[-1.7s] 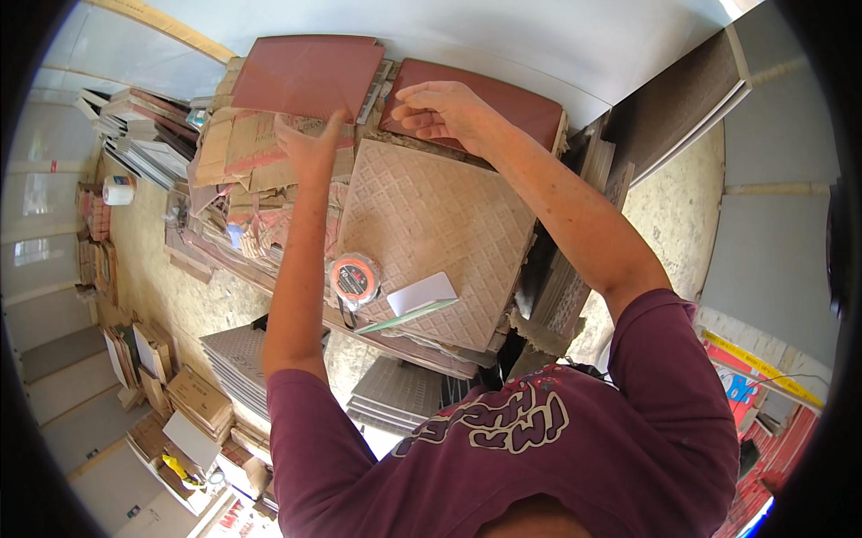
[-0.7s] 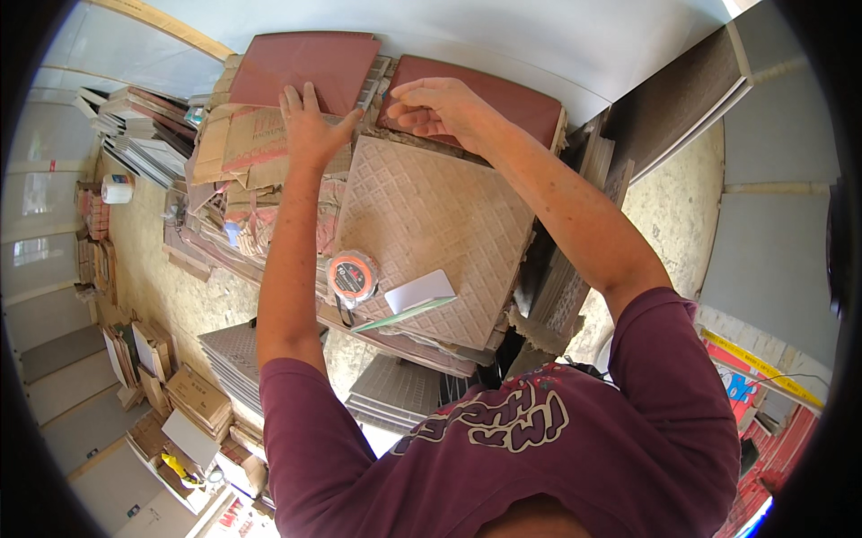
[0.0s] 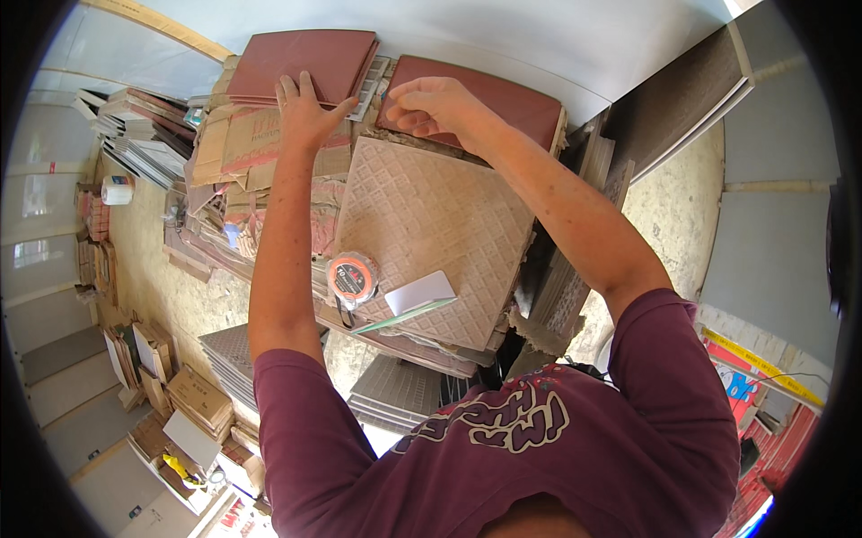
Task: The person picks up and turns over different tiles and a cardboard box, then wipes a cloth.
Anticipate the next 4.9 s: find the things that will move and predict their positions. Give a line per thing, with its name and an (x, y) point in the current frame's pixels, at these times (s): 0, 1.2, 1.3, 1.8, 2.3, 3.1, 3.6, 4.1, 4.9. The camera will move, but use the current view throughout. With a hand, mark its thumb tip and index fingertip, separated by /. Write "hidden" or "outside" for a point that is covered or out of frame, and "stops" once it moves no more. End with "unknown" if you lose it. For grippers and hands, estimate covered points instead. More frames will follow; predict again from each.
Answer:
reddish-brown rectangular tile: (478, 98) (478, 98) (478, 98) (478, 98) (484, 109) (482, 104) (487, 103) (487, 104) (397, 98)
left hand: (352, 100)/(301, 72) (389, 131)/(383, 107) (389, 131)/(383, 104) (388, 122)/(373, 110) (396, 123)/(375, 111) (409, 108)/(362, 84) (416, 103)/(413, 108) (425, 100)/(436, 99) (325, 118)/(334, 112)
right hand: (402, 97)/(396, 99) (419, 183)/(416, 162) (419, 179)/(416, 161) (451, 132)/(444, 114) (449, 134)/(440, 109) (451, 130)/(434, 96) (453, 120)/(438, 96) (459, 129)/(443, 87) (467, 64)/(479, 34)

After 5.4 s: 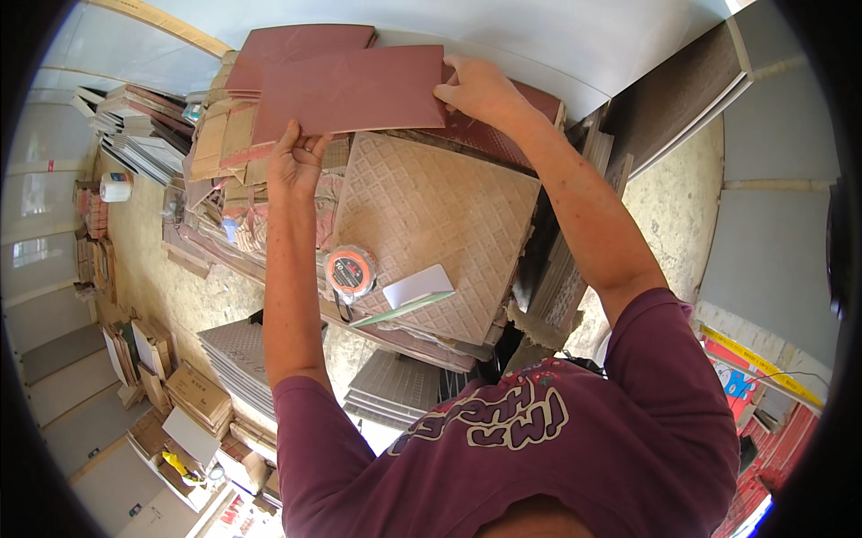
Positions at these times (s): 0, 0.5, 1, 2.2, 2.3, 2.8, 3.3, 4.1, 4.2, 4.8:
reddish-brown rectangular tile: (350, 90) (346, 89) (338, 93) (300, 68) (302, 67) (302, 68) (301, 61) stops
left hand: (294, 122)/(298, 114) (289, 119)/(295, 112) (340, 127)/(356, 122) (302, 101)/(307, 101) (307, 99)/(305, 99) (363, 117)/(299, 87) (350, 106)/(293, 75) (345, 97)/(292, 68) (345, 98)/(291, 67) (332, 103)/(284, 76)
right hand: (444, 89)/(449, 57) (424, 86)/(426, 81) (413, 87)/(414, 95) (398, 122)/(396, 117) (399, 127)/(395, 118) (400, 130)/(396, 131) (398, 132)/(393, 132) (391, 147)/(390, 141) (391, 148)/(390, 142) (391, 164)/(392, 157)

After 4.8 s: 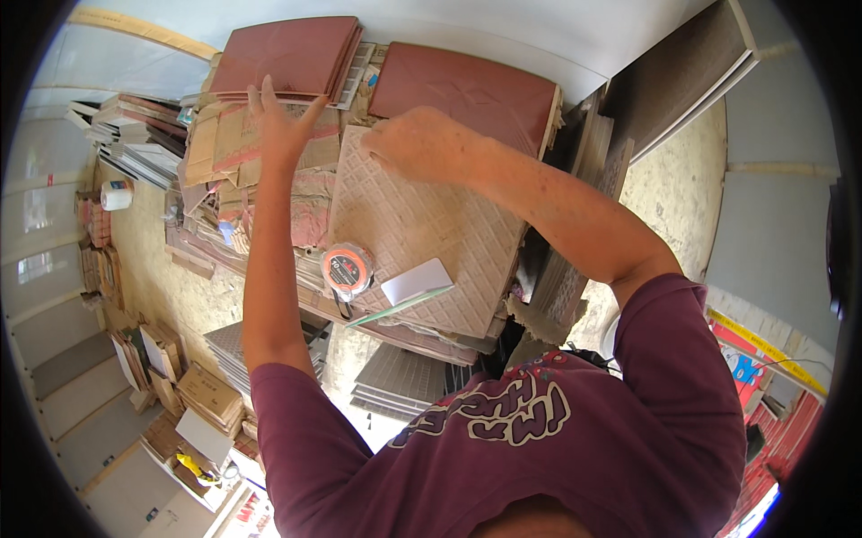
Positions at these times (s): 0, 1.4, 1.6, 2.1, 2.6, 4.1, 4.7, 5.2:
reddish-brown rectangular tile: (465, 94) (465, 94) (465, 94) (467, 95) (466, 90) (332, 95) (322, 86) (318, 87)
left hand: (320, 99)/(270, 75) (387, 113)/(364, 92) (385, 113)/(365, 96) (386, 111)/(365, 90) (383, 113)/(357, 93) (269, 119)/(275, 110) (269, 114)/(270, 109) (326, 115)/(347, 112)
right hand: (382, 158)/(383, 150) (446, 112)/(429, 89) (445, 113)/(425, 90) (442, 114)/(422, 93) (447, 104)/(424, 78) (418, 67)/(441, 35) (414, 81)/(414, 84) (405, 83)/(405, 89)

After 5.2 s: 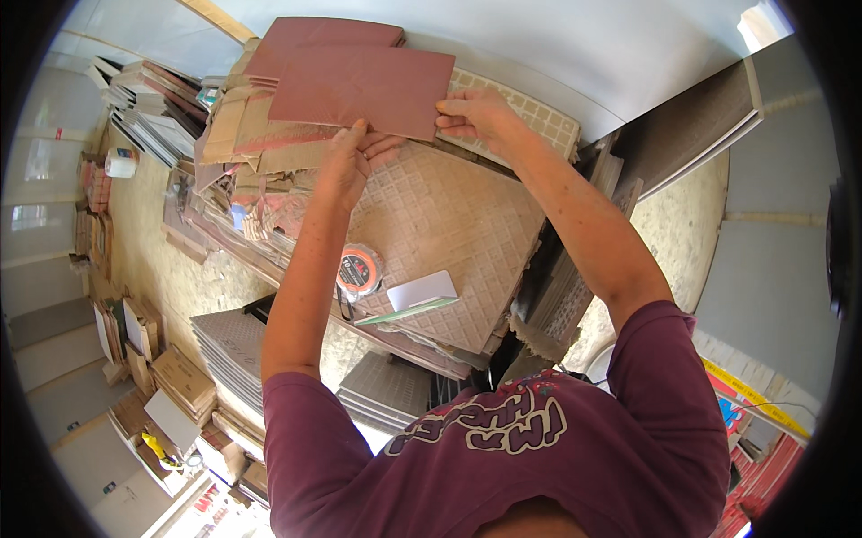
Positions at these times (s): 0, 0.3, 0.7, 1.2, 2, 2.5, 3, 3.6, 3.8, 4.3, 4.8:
reddish-brown rectangular tile: (364, 89) (337, 69) (323, 61) (324, 60) (321, 56) (336, 79) stops
gray-brown cloth rag: (537, 347) (537, 347) (537, 347) (537, 347) (537, 347) (537, 347) (537, 347) (536, 352) (538, 349) (533, 349) (525, 364)
left hand: (360, 118)/(379, 119) (329, 100)/(344, 100) (321, 91)/(318, 96) (374, 108)/(332, 72) (350, 88)/(312, 62) (320, 289)/(341, 293) (488, 387)/(485, 361) (533, 387)/(526, 359) (536, 384)/(527, 359) (536, 387)/(514, 355) (525, 394)/(496, 371)
right hand: (439, 100)/(437, 106) (431, 101)/(425, 102) (431, 103)/(424, 102) (430, 101)/(424, 102) (430, 96)/(423, 97) (461, 59)/(446, 55) (530, 264)/(531, 245) (528, 243)/(530, 225) (528, 237)/(529, 221) (531, 237)/(533, 224) (525, 234)/(528, 218)

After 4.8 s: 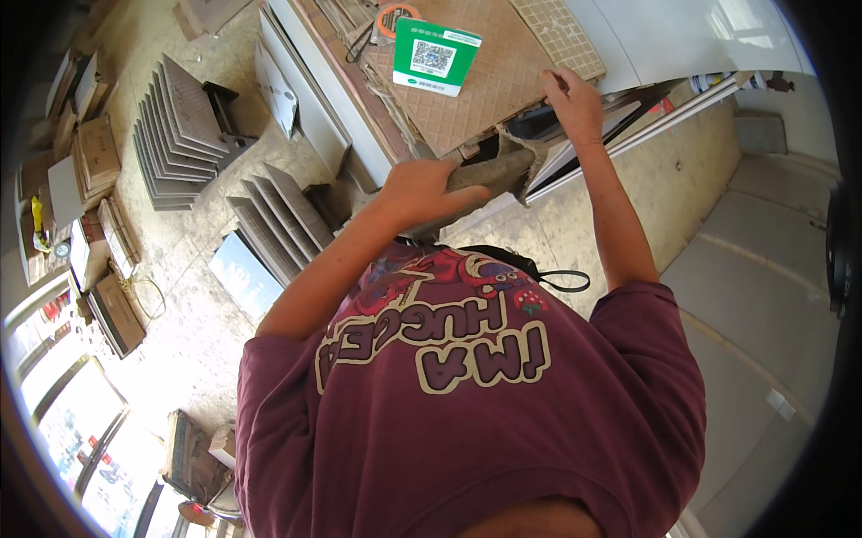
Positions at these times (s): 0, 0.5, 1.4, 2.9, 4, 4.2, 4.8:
gray-brown cloth rag: (486, 178) (479, 183) (471, 188) (471, 182) (314, 309) (319, 350) (308, 370)
left hand: (481, 195)/(453, 174) (459, 189)/(429, 186) (444, 179)/(421, 185) (443, 167)/(427, 167) (322, 354)/(321, 342) (301, 387)/(300, 379) (291, 414)/(282, 405)
right hand: (546, 76)/(548, 76) (543, 76)/(544, 77) (537, 78)/(542, 79) (488, 107)/(504, 110) (325, 320)/(298, 312) (313, 355)/(299, 354) (298, 377)/(297, 374)

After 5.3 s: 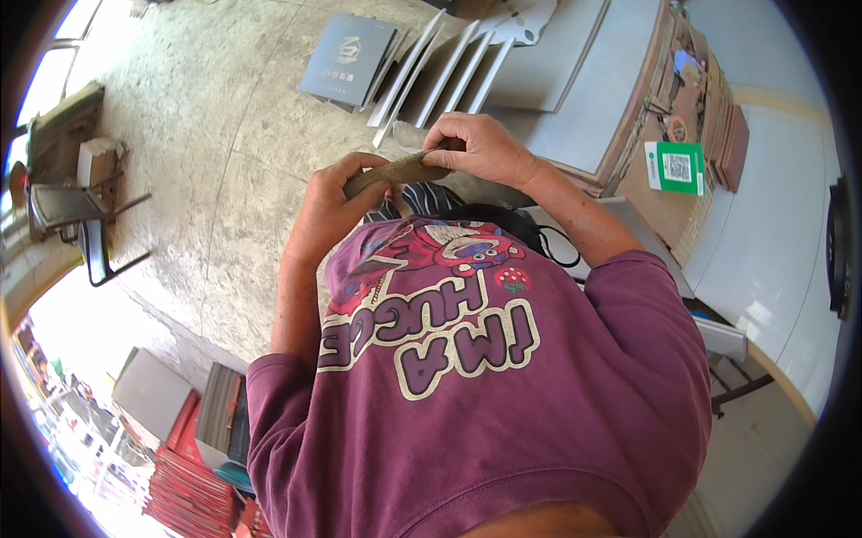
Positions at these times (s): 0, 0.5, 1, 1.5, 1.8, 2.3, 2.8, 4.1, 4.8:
gray-brown cloth rag: (400, 172) (476, 178) (622, 196) (591, 199) stops
left hand: (383, 184)/(383, 167) (470, 174)/(470, 166) (638, 173)/(657, 154) (450, 132)/(448, 107) (401, 119)/(389, 110) (337, 113)/(335, 116) (323, 101)/(324, 105) (316, 92)/(319, 101) (311, 92)/(314, 91)
right hand: (431, 159)/(434, 149) (521, 211)/(531, 204) (676, 237)/(682, 236) (666, 197)/(672, 188) (609, 155)/(612, 142) (482, 127)/(479, 120) (407, 118)/(404, 114) (408, 142)/(409, 141) (406, 123)/(409, 118)

